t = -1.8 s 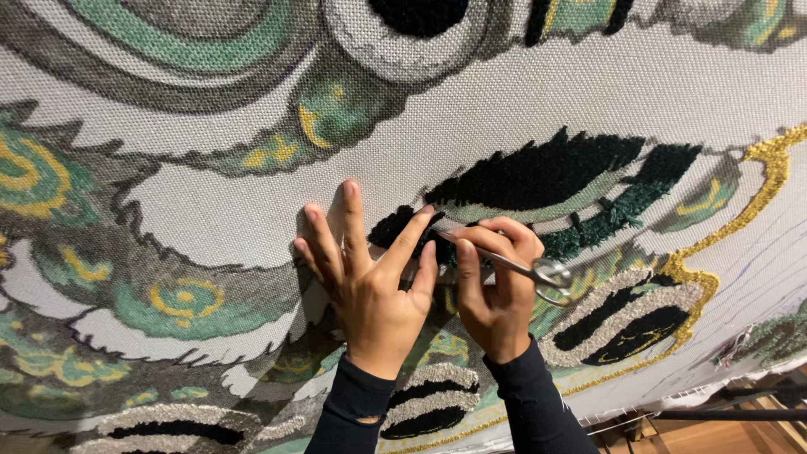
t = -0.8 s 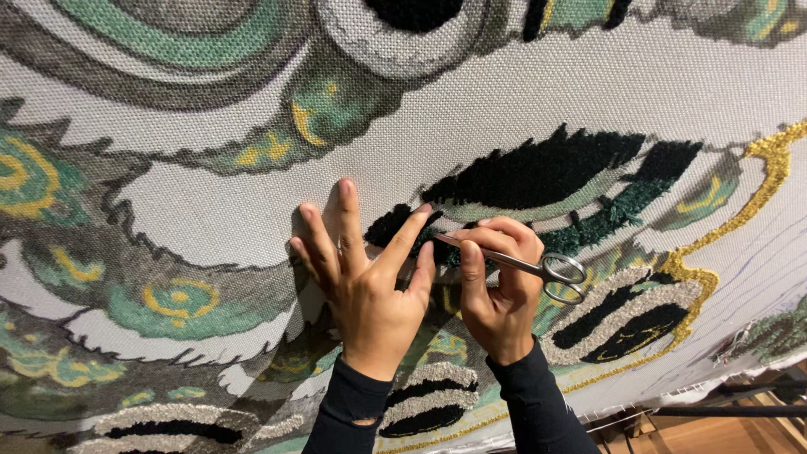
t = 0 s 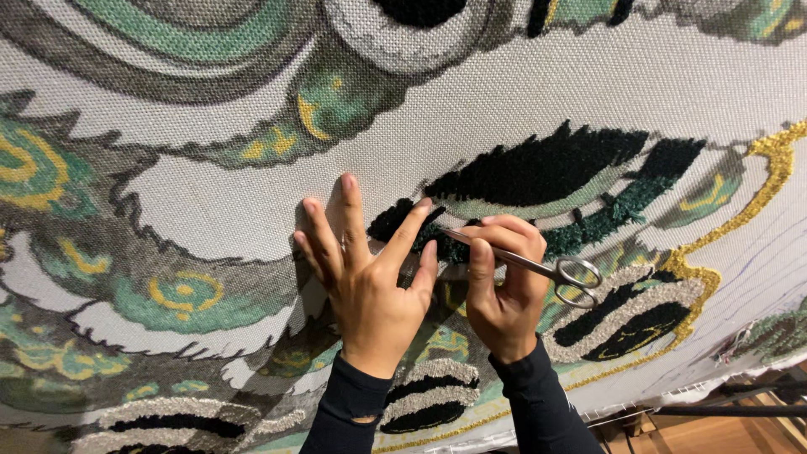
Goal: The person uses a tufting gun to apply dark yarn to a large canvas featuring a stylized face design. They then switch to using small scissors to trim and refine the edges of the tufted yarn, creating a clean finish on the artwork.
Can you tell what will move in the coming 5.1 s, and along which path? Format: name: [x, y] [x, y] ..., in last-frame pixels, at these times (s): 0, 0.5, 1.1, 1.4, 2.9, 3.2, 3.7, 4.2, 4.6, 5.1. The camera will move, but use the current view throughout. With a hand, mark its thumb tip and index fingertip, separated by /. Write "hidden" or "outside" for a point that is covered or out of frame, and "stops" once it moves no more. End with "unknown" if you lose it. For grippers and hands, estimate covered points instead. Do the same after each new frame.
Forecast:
small silver scissors: [521, 261] [501, 258] [515, 257] [501, 257] [625, 278] [633, 280] [605, 254] [568, 243] [549, 236] [525, 267]
left hand: [435, 248]/[428, 212] [435, 249]/[427, 209] [433, 249]/[425, 209] [434, 251]/[425, 209] [468, 287]/[458, 274] [480, 320]/[471, 280] [434, 320]/[408, 269] [437, 292]/[400, 231] [447, 305]/[443, 251] [442, 311]/[433, 252]
right hand: [473, 242]/[469, 233] [454, 238]/[452, 228] [463, 239]/[458, 231] [454, 236]/[452, 227] [607, 276]/[593, 259] [610, 275]/[597, 260] [580, 274]/[565, 262] [524, 258]/[514, 243] [503, 246]/[505, 228] [481, 256]/[473, 240]

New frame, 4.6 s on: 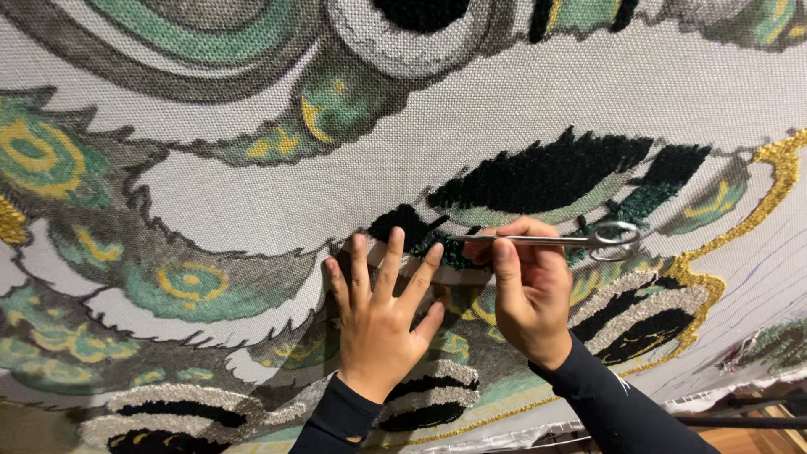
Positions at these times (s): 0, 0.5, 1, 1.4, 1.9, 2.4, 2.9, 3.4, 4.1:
small silver scissors: [545, 240] [519, 269] [508, 267] [494, 271] [512, 263] [509, 265] [498, 265] [489, 262] [483, 262]
left hand: [444, 302]/[442, 249] [439, 308]/[432, 250] [433, 310]/[434, 253] [429, 301]/[428, 251] [422, 280]/[415, 228] [426, 284]/[430, 234] stops
right hand: [499, 247]/[503, 230] [476, 256]/[470, 240] [465, 252]/[461, 238] [451, 249]/[447, 238] [469, 247]/[465, 233] [465, 246]/[466, 233] [457, 245]/[457, 232] [455, 236]/[451, 225] [449, 234]/[447, 225]

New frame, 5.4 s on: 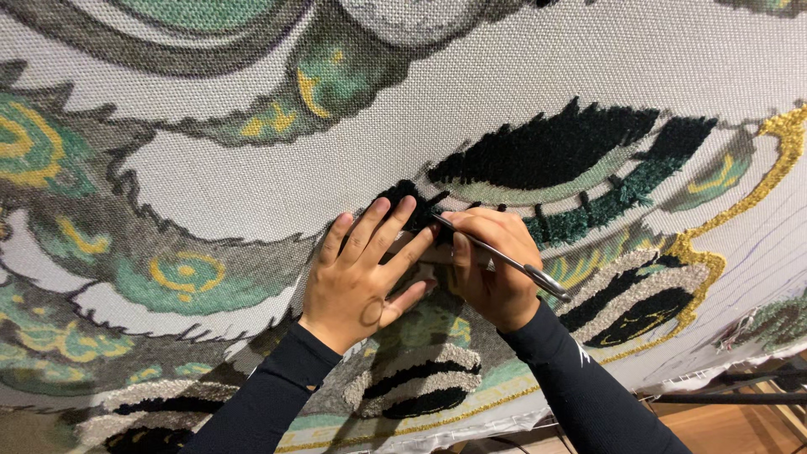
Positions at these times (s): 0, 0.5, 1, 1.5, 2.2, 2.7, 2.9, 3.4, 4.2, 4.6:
small silver scissors: [501, 255] [498, 257] [485, 259] [506, 254] [502, 255] [496, 249] [486, 253] [502, 255] [511, 259] [503, 254]
left hand: [427, 282]/[431, 228] [428, 282]/[431, 229] [423, 277]/[419, 215] [432, 279]/[429, 220] [428, 276]/[427, 220] [427, 277]/[427, 221] [425, 276]/[425, 219] [430, 281]/[430, 222] [439, 286]/[425, 216] [435, 285]/[430, 221]

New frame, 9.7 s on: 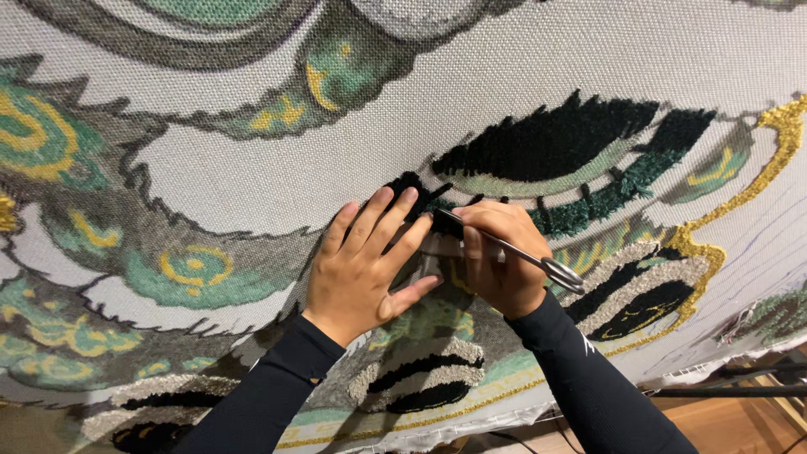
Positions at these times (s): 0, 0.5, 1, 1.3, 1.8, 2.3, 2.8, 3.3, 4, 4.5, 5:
small silver scissors: [511, 247] [490, 246] [505, 247] [494, 249] [506, 247] [508, 246] [498, 244] [503, 245] [504, 248] [502, 252] [502, 255]
left hand: [435, 279]/[426, 216] [433, 279]/[424, 217] [436, 281]/[429, 220] [437, 282]/[427, 215] [436, 279]/[427, 210] [436, 277]/[427, 208] [434, 276]/[429, 209] [436, 274]/[429, 208] [439, 273]/[419, 200] stops
right hand: [466, 222]/[466, 214] [450, 214]/[450, 209] [462, 220]/[463, 213] [454, 216]/[454, 209] [459, 221]/[461, 213] [464, 221]/[464, 212] [455, 213]/[454, 211] [461, 217]/[461, 212] stops

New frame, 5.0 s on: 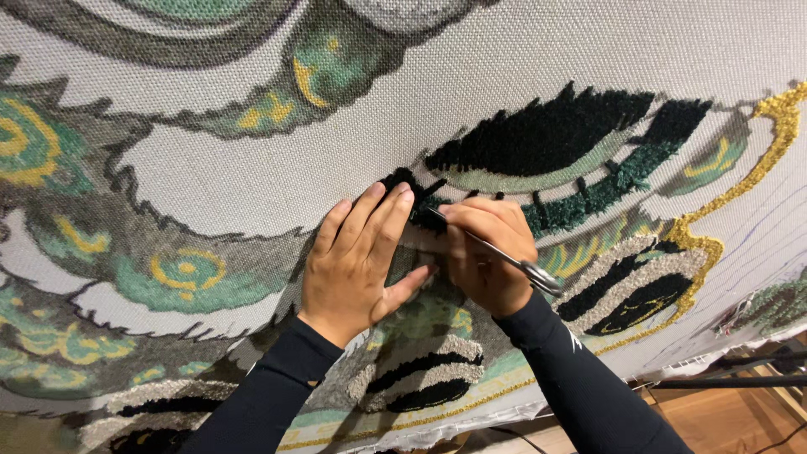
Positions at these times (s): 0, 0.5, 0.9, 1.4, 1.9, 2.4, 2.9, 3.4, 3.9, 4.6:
left hand: [428, 266]/[405, 193] [428, 267]/[406, 193] [425, 265]/[407, 195] [427, 264]/[415, 205] [425, 263]/[418, 204] [427, 263]/[418, 205] [426, 265]/[419, 205] [423, 262]/[418, 204] [425, 265]/[419, 205] [422, 261]/[412, 190]

